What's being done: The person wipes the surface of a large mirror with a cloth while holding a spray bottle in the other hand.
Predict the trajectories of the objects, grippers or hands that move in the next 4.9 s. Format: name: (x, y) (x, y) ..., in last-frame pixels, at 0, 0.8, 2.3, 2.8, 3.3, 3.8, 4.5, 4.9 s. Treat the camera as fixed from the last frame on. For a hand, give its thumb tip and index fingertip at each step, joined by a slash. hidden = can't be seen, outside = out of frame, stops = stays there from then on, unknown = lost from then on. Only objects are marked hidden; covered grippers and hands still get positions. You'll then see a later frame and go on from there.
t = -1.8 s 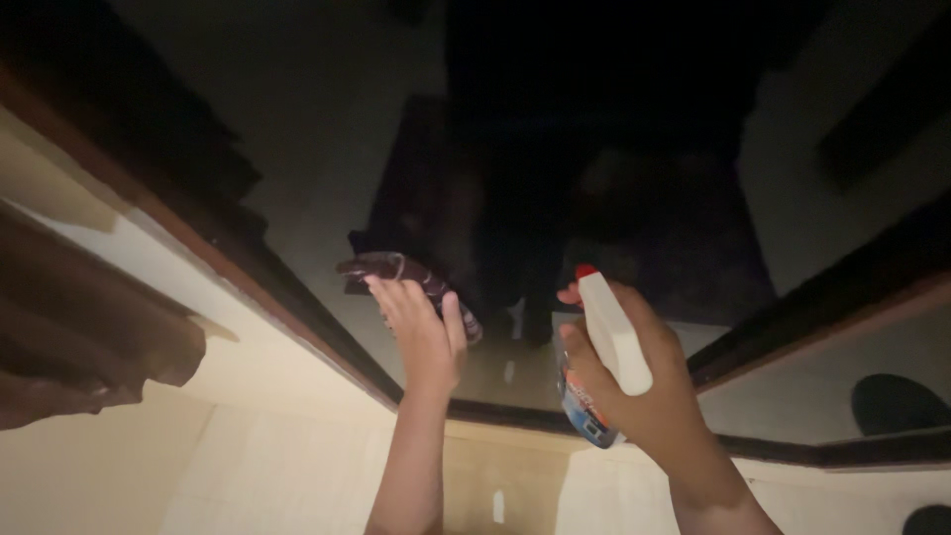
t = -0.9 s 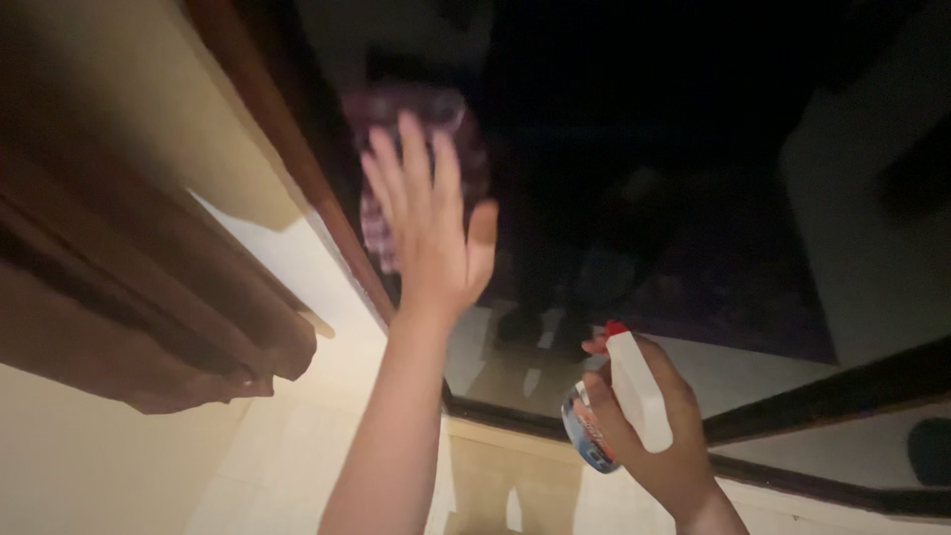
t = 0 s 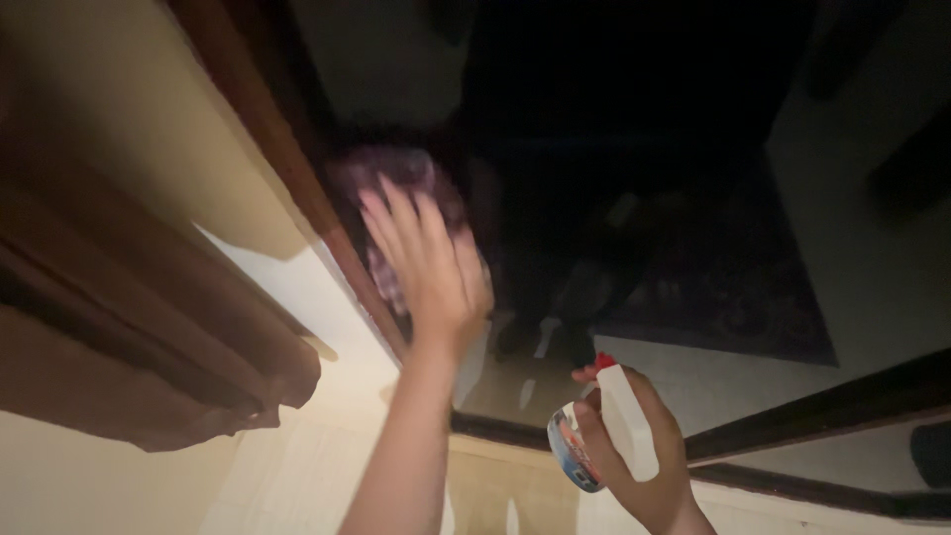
maroon checked cloth: (404, 215) (493, 271) (477, 287) (571, 234) (492, 234) (565, 332) (466, 308) (340, 206)
spray bottle with white head and red nozzle: (603, 428) (619, 424) (686, 413) (706, 423) (728, 436) (736, 434) (678, 419) (627, 415)
left hand: (461, 230)/(413, 183) (540, 288)/(524, 263) (535, 292)/(507, 267) (619, 273)/(601, 227) (558, 266)/(507, 214) (602, 350)/(597, 323) (498, 323)/(469, 293) (397, 226)/(351, 176)
right hand: (583, 410)/(587, 375) (603, 408)/(612, 366) (672, 389)/(676, 351) (695, 395)/(702, 363) (719, 411)/(728, 372) (729, 406)/(745, 371) (664, 389)/(669, 356) (615, 386)/(620, 351)

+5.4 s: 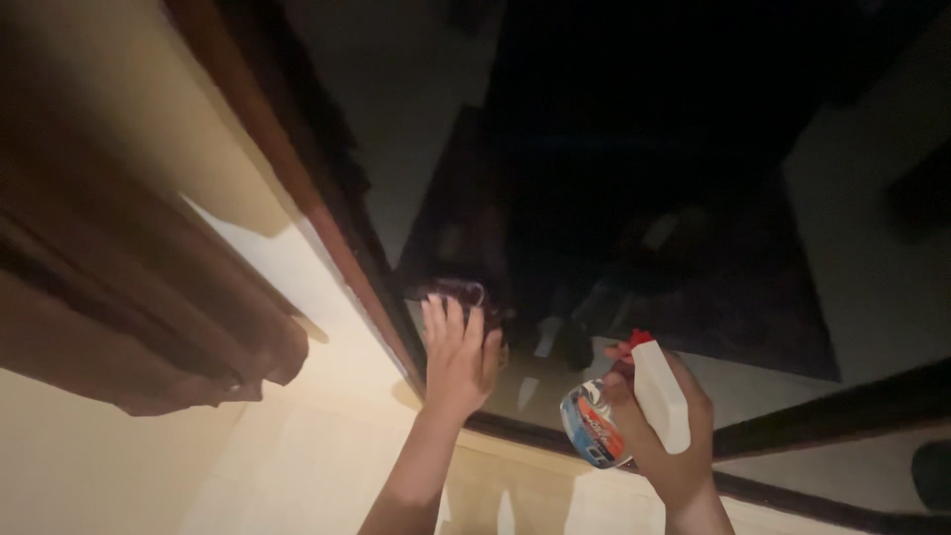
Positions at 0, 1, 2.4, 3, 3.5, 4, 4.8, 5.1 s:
maroon checked cloth: (458, 309) (462, 208) (439, 254) (523, 247) (493, 98) (547, 301) (514, 457) (519, 460)
spray bottle with white head and red nozzle: (626, 407) (596, 412) (627, 425) (644, 427) (660, 430) (682, 432) (760, 381) (628, 375)
left hand: (495, 330)/(472, 297) (509, 245)/(500, 185) (468, 263)/(419, 232) (563, 276)/(547, 239) (547, 137)/(503, 60) (565, 330)/(581, 298) (498, 389)/(531, 395) (530, 445)/(521, 362)
right hand: (616, 380)/(620, 350) (588, 386)/(598, 356) (616, 400)/(621, 370) (632, 402)/(634, 372) (649, 406)/(652, 377) (672, 408)/(676, 379) (765, 328)/(786, 295) (610, 342)/(631, 297)

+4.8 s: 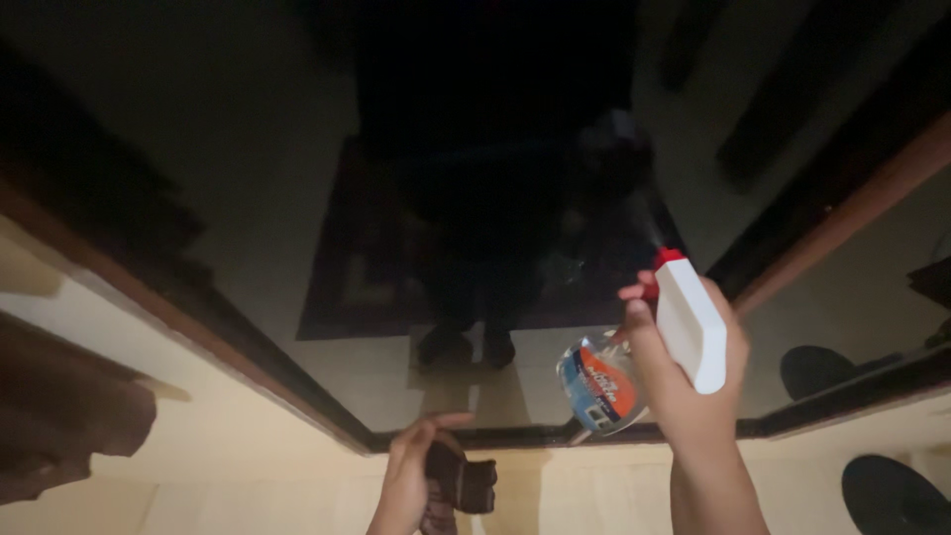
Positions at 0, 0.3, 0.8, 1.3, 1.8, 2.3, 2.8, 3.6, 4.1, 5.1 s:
maroon checked cloth: (458, 483) (457, 488) (390, 504) (428, 503) (496, 509) (643, 448) (762, 305) (728, 251) (668, 238) (648, 266)
spray bottle with white head and red nozzle: (642, 354) (530, 379) (378, 431) (403, 424) (462, 432) (465, 430) (482, 449) (476, 400) (470, 397) (464, 424)
left hand: (427, 418)/(463, 414) (464, 469)/(441, 387) (417, 486)/(401, 426) (426, 452)/(422, 410) (487, 453)/(477, 419) (482, 440)/(468, 409) (500, 465)/(493, 429) (494, 418)/(491, 386) (485, 417)/(477, 386) (467, 429)/(479, 414)
right hand: (635, 305)/(646, 270) (508, 351)/(517, 304) (338, 421)/(354, 375) (440, 512)/(471, 455) (498, 520)/(504, 472) (687, 453)/(696, 417) (751, 302)/(827, 291) (663, 291)/(790, 249) (645, 298)/(662, 243) (600, 280)/(626, 242)

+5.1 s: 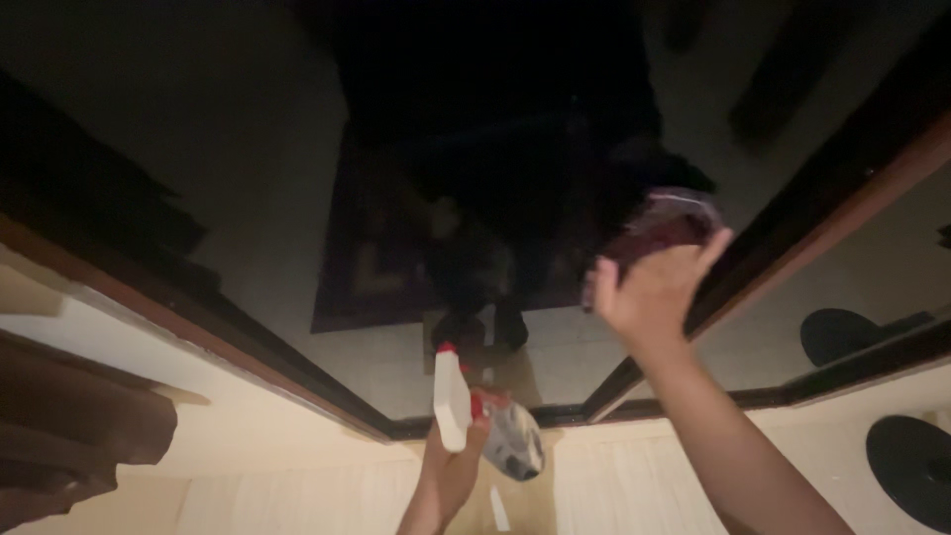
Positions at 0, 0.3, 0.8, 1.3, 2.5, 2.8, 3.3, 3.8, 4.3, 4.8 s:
maroon checked cloth: (657, 241) (760, 145) (781, 184) (697, 243) (745, 234) (740, 134) (775, 226) (738, 240) (797, 211) (791, 134)
spray bottle with white head and red nozzle: (478, 416) (474, 436) (479, 414) (465, 413) (478, 425) (474, 427) (467, 423) (476, 434) stops
right hand: (608, 259)/(632, 217) (672, 187)/(784, 157) (707, 205)/(830, 170) (633, 266)/(705, 216) (687, 248)/(780, 202) (654, 176)/(757, 135) (725, 237)/(813, 214) (669, 251)/(767, 201) (728, 233)/(854, 196) (700, 170)/(828, 131)

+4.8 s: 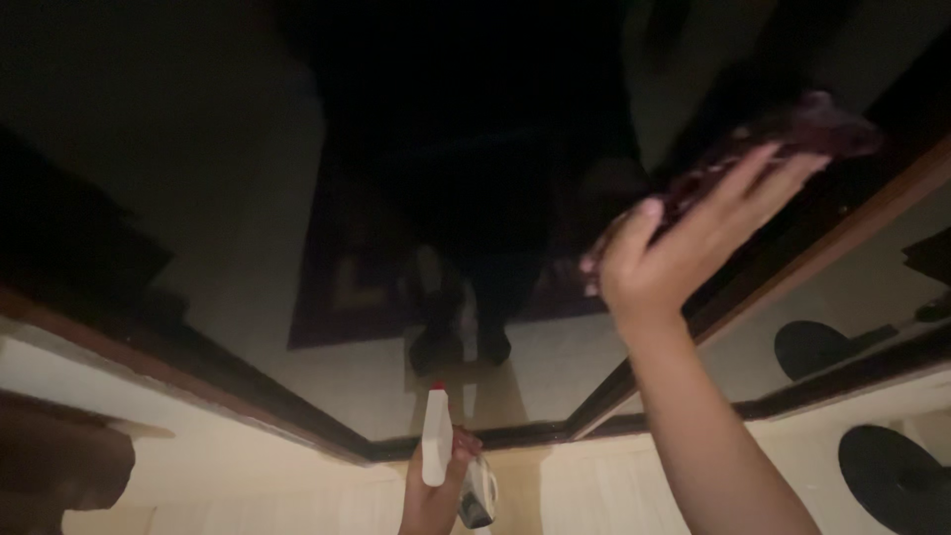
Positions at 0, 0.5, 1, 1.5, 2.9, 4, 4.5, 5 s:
maroon checked cloth: (736, 166) (689, 204) (509, 280) (382, 173) (358, 180) (392, 295) (382, 254) (658, 191)
spray bottle with white head and red nozzle: (453, 458) (430, 470) (377, 458) (346, 467) (343, 482) (354, 477) (371, 472) (394, 476)
left hand: (462, 451)/(462, 445) (440, 469)/(441, 457) (400, 449)/(374, 408) (368, 464)/(355, 407) (361, 481)/(347, 424) (370, 471)/(351, 422) (389, 466)/(378, 419) (410, 466)/(394, 420)
right hand: (654, 200)/(769, 164) (634, 219)/(728, 188) (471, 308)/(490, 261) (360, 250)/(371, 185) (347, 257)/(336, 192) (386, 336)/(375, 295) (372, 306)/(373, 263) (595, 229)/(678, 185)

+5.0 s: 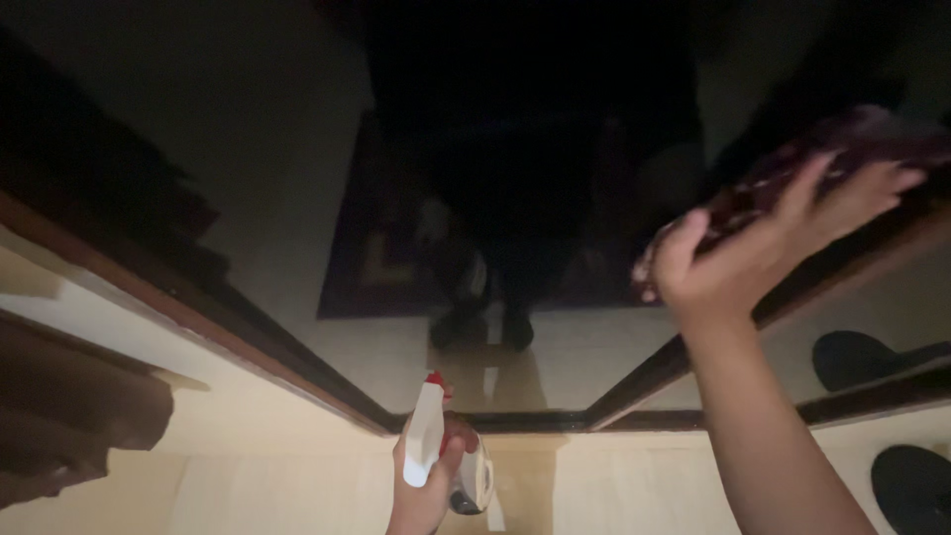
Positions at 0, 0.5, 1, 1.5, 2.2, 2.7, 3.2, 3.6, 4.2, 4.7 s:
maroon checked cloth: (780, 181) (757, 226) (677, 289) (678, 279) (626, 282) (514, 245) (474, 271) (467, 280) (458, 281) (448, 285)
spray bottle with white head and red nozzle: (444, 449) (461, 450) (470, 439) (480, 442) (450, 448) (415, 443) (430, 370) (435, 355) (475, 362) (532, 409)
left hand: (461, 441)/(446, 394) (477, 442)/(463, 391) (489, 430)/(474, 381) (498, 435)/(483, 387) (472, 442)/(454, 390) (438, 438)/(422, 383) (449, 377)/(443, 339) (461, 357)/(444, 296) (487, 390)/(460, 296) (465, 335)/(462, 297)
right hand: (692, 218)/(812, 175) (689, 247)/(789, 210) (628, 303)/(694, 262) (623, 293)/(695, 256) (594, 303)/(609, 268) (473, 282)/(513, 225) (487, 323)/(479, 265) (470, 392)/(465, 310) (464, 424)/(512, 297) (533, 442)/(518, 380)

